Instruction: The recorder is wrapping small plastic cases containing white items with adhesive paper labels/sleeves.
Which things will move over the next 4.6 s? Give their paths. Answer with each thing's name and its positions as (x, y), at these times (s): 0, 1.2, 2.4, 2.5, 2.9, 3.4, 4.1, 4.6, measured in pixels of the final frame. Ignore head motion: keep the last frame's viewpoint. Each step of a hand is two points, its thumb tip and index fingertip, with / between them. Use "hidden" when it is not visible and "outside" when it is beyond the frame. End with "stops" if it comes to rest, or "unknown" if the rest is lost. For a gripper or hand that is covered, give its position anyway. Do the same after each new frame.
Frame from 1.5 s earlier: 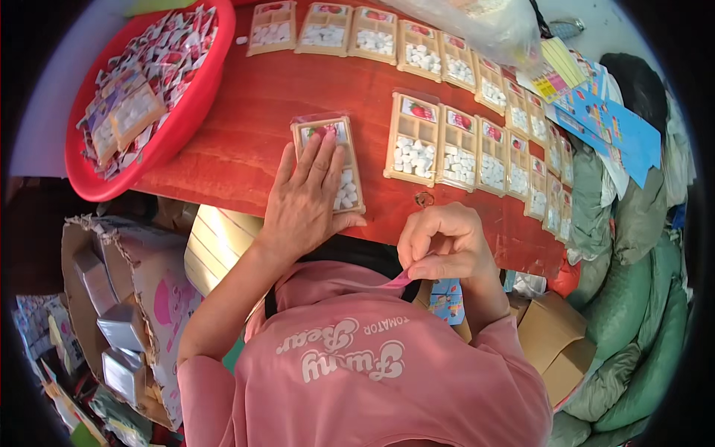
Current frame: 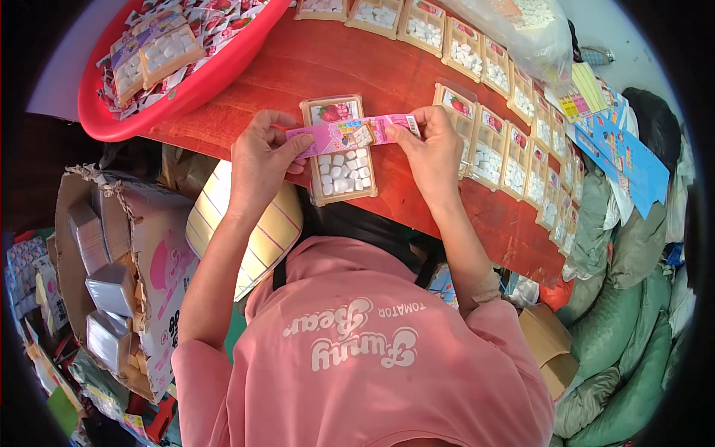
beige plastic case of white pieces: (338, 150) (310, 184) (299, 188) (302, 188) (291, 189) (264, 185) (282, 182) (288, 159)
pink label strip: (352, 134) (310, 185) (304, 180) (306, 179) (291, 174) (262, 174) (278, 173) (282, 156)
left hand: (305, 134)/(294, 124) (275, 188)/(281, 184) (272, 184)/(280, 178) (271, 187)/(282, 179) (263, 184)/(288, 176) (258, 179)/(275, 171) (267, 174)/(309, 172) (285, 155)/(287, 143)
right hand: (393, 128)/(409, 122) (339, 160)/(349, 150) (335, 156)/(350, 147) (336, 155)/(352, 147) (305, 167)/(307, 168) (275, 172)/(285, 173) (292, 133)/(287, 124) (327, 133)/(343, 116)

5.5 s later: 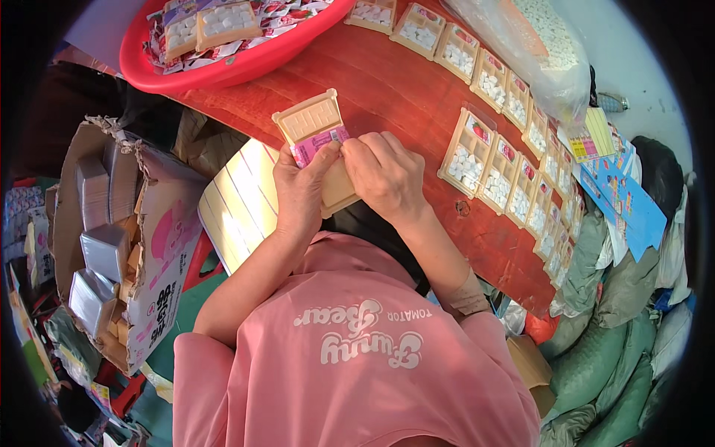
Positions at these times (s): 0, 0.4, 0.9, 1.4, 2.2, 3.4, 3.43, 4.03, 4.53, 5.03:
beige plastic case of white pieces: (321, 154) (321, 157) (333, 165) (328, 161) (346, 115) (267, 7) stops
pink label strip: (318, 145) (319, 148) (328, 158) (324, 154) (348, 122) outside outside outside stops
sheet of colorful labels with yellow backing: (240, 207) (240, 207) (240, 207) (240, 207) (240, 207) (259, 213) (260, 210) (224, 224) (245, 175) (308, 179)
left hand: (330, 143)/(320, 135) (332, 141)/(325, 134) (336, 149)/(337, 141) (326, 142)/(327, 135) (290, 114)/(351, 102) (264, 167)/(253, 157) (264, 160)/(253, 150) (184, 199)/(180, 195) (191, 249)/(187, 236) (217, 185)/(198, 169)
right hand: (355, 148)/(355, 144) (353, 158)/(354, 155) (345, 137)/(353, 136) (340, 149)/(346, 135) (344, 159)/(363, 118) (291, 2)/outside (298, 13)/(304, 1) (264, 166)/(257, 143) (390, 147)/(385, 152) (429, 158)/(425, 157)

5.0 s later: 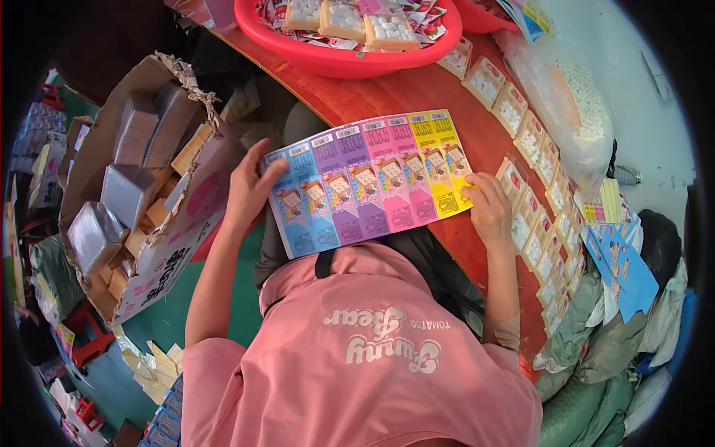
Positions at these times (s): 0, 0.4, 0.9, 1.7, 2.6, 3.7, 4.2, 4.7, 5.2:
sheet of colorful labels with yellow backing: (369, 182) (282, 175) (321, 198) (327, 204) (352, 197) (369, 162) stops
beige plastic case of white pieces: (509, 182) (509, 182) (509, 182) (509, 182) (509, 182) (439, 181) stops
blue label strip: hidden hidden hidden hidden (494, 265) (485, 284) (469, 184) (452, 175) (440, 174)
left hand: (277, 162)/(260, 142) (160, 182)/(158, 168) (296, 160)/(291, 151) (304, 147)/(314, 168) (323, 134)/(317, 125) (431, 249)/(446, 182) (417, 147)/(427, 164) (436, 152)/(432, 143) (421, 157)/(417, 134)
right hand: (472, 192)/(470, 190) (382, 214)/(378, 210) (364, 191)/(358, 177) (325, 165)/(321, 151) (536, 274)/(539, 272) (521, 269)/(534, 248) (500, 191)/(503, 185) (501, 184)/(506, 177) (466, 184)/(484, 186)

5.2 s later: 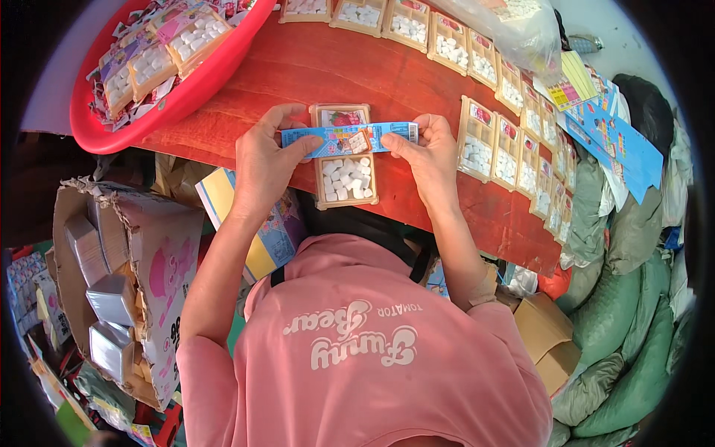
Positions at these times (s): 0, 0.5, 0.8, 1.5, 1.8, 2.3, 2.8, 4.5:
beige plastic case of white pieces: (344, 155) (310, 188) (296, 202) (294, 207) (296, 206) (277, 204) (254, 199) (137, 37)
blue label strip: (349, 140) (309, 178) (298, 195) (296, 196) (300, 195) (285, 187) (253, 182) (107, 27)
left hand: (314, 137)/(300, 112) (273, 182)/(263, 171) (266, 198)/(262, 195) (264, 208)/(264, 210) (283, 201)/(285, 199) (253, 195)/(265, 185) (261, 184)/(283, 175) (108, 71)/(110, 65)
right hand: (386, 134)/(410, 125) (346, 167)/(370, 148) (331, 178)/(354, 156) (335, 177)/(356, 159) (333, 177)/(355, 158) (328, 154)/(338, 153) (267, 172)/(283, 170) (369, 150)/(374, 138)

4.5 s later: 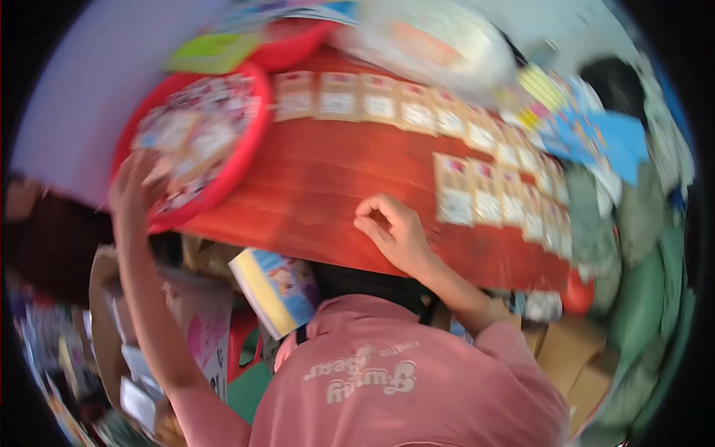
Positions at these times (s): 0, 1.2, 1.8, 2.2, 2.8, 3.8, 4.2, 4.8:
sheet of colorful labels with yellow backing: (277, 291) (278, 294) (274, 303) (276, 303) (293, 307) (278, 291) (282, 281) (282, 281)
beige plastic case of white pieces: (454, 190) (356, 182) (336, 189) stops
blue label strip: hidden hidden hidden hidden hidden (350, 282) (369, 254) (336, 176)
left hand: (147, 159)/(146, 153) (242, 266)/(242, 266) (235, 263)/(246, 265) (246, 265)/(252, 260) (266, 272)/(267, 268) (234, 270)/(235, 269) (280, 236)/(272, 201) (308, 185)/(300, 177)
right hand: (362, 220)/(365, 209) (354, 214)/(356, 183) (253, 262)/(243, 257) (255, 261)/(256, 256) (276, 261)/(279, 260) (410, 271)/(412, 265) (394, 222)/(394, 215) (362, 156)/(372, 147)

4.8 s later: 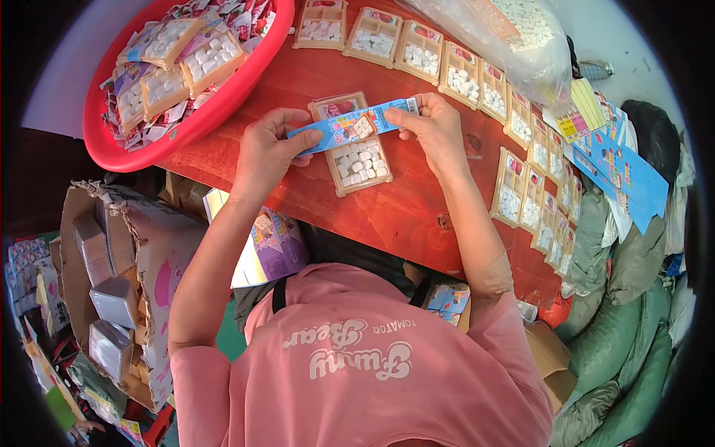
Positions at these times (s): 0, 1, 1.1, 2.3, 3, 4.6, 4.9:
sheet of colorful labels with yellow backing: (264, 241) (264, 241) (264, 241) (264, 241) (264, 241) (263, 237) (251, 235)
beige plastic case of white pieces: (351, 143) (295, 222) (295, 221) (256, 235) (236, 233) hidden hidden
blue label strip: (352, 126) (299, 208) (300, 208) (257, 216) (241, 216) hidden hidden
beige plastic case of white pieces: (509, 187) (509, 187) (509, 187) (509, 187) (509, 187) (444, 166) (357, 151)
left hand: (316, 132)/(307, 119) (269, 221)/(265, 217) (269, 222)/(266, 217) (250, 216)/(278, 213) (230, 212)/(268, 203) (224, 201)/(211, 188) (236, 209)/(215, 191)
right hand: (388, 110)/(400, 103) (328, 196)/(344, 182) (328, 196)/(344, 182) (259, 217)/(281, 216) (251, 209)/(272, 211) (428, 198)/(447, 169) (356, 181)/(364, 148)

